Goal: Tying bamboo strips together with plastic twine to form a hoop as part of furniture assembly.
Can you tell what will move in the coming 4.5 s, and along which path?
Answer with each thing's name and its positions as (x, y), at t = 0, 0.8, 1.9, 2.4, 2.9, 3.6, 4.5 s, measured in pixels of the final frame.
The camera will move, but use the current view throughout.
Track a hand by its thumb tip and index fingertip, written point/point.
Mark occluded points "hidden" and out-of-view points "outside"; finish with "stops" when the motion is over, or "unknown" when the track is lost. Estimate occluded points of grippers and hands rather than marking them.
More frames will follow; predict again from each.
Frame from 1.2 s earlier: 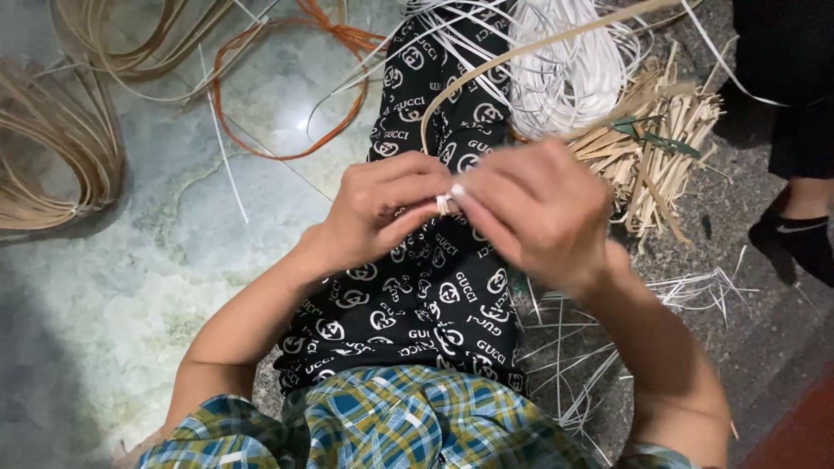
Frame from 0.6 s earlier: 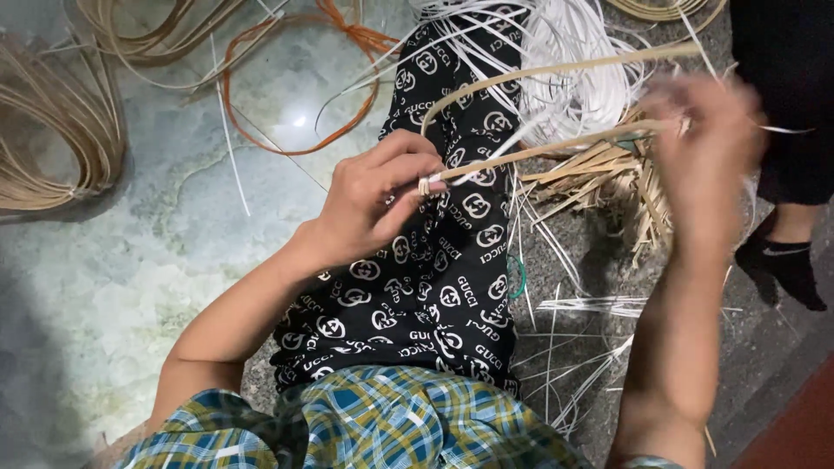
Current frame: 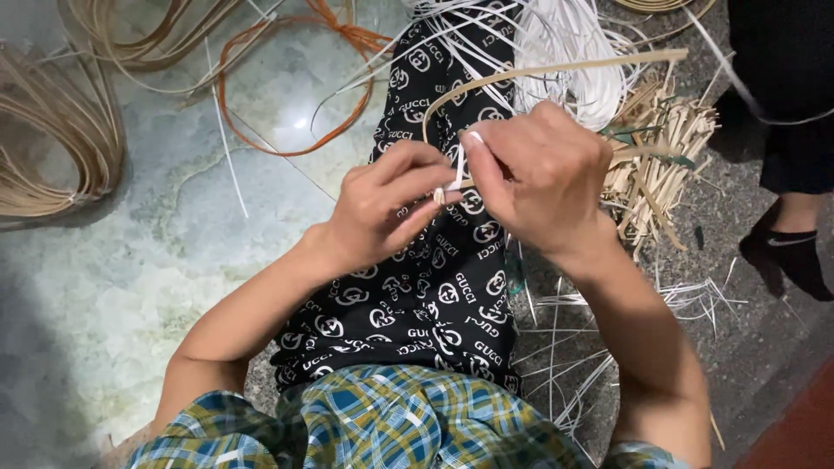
bent bamboo strip: (427, 120) (434, 123) (508, 124) (496, 130) (515, 150) (447, 110) (484, 137)
white plastic twine strand: (461, 163) (468, 184) (541, 181) (583, 175) (573, 193) (497, 242) (628, 157)
left hand: (444, 204)/(454, 176) (442, 177)/(447, 149) (498, 226)/(501, 213) (497, 224)/(508, 213) (502, 238)/(514, 226) (469, 186)/(493, 168) (497, 239)/(514, 221)
right hand: (470, 133)/(474, 137) (480, 206)/(463, 208) (580, 174)/(564, 173) (676, 93)/(648, 110) (611, 163)/(598, 168) (504, 273)/(496, 293) (761, 68)/(728, 89)

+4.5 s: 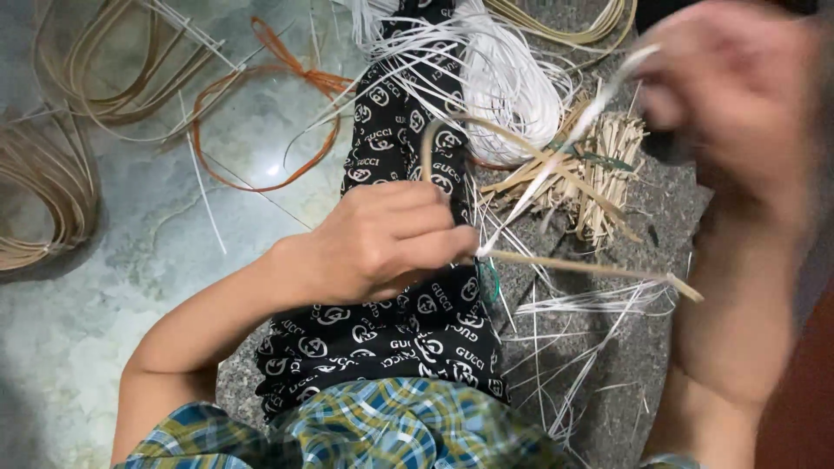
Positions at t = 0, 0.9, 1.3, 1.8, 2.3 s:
bent bamboo strip: (427, 154) (339, 115) (353, 123) (367, 122) (343, 116)
white plastic twine strand: (554, 159) (485, 215) (470, 256) (441, 241) (466, 206)
left hand: (452, 244)/(463, 224) (406, 191)/(419, 175) (409, 191)/(428, 172) (422, 200)/(418, 185) (377, 152)/(382, 137)
right hand: (648, 76)/(629, 96) (584, 298)/(566, 315) (519, 332)/(505, 337) (455, 289)/(458, 318) (593, 294)/(569, 293)

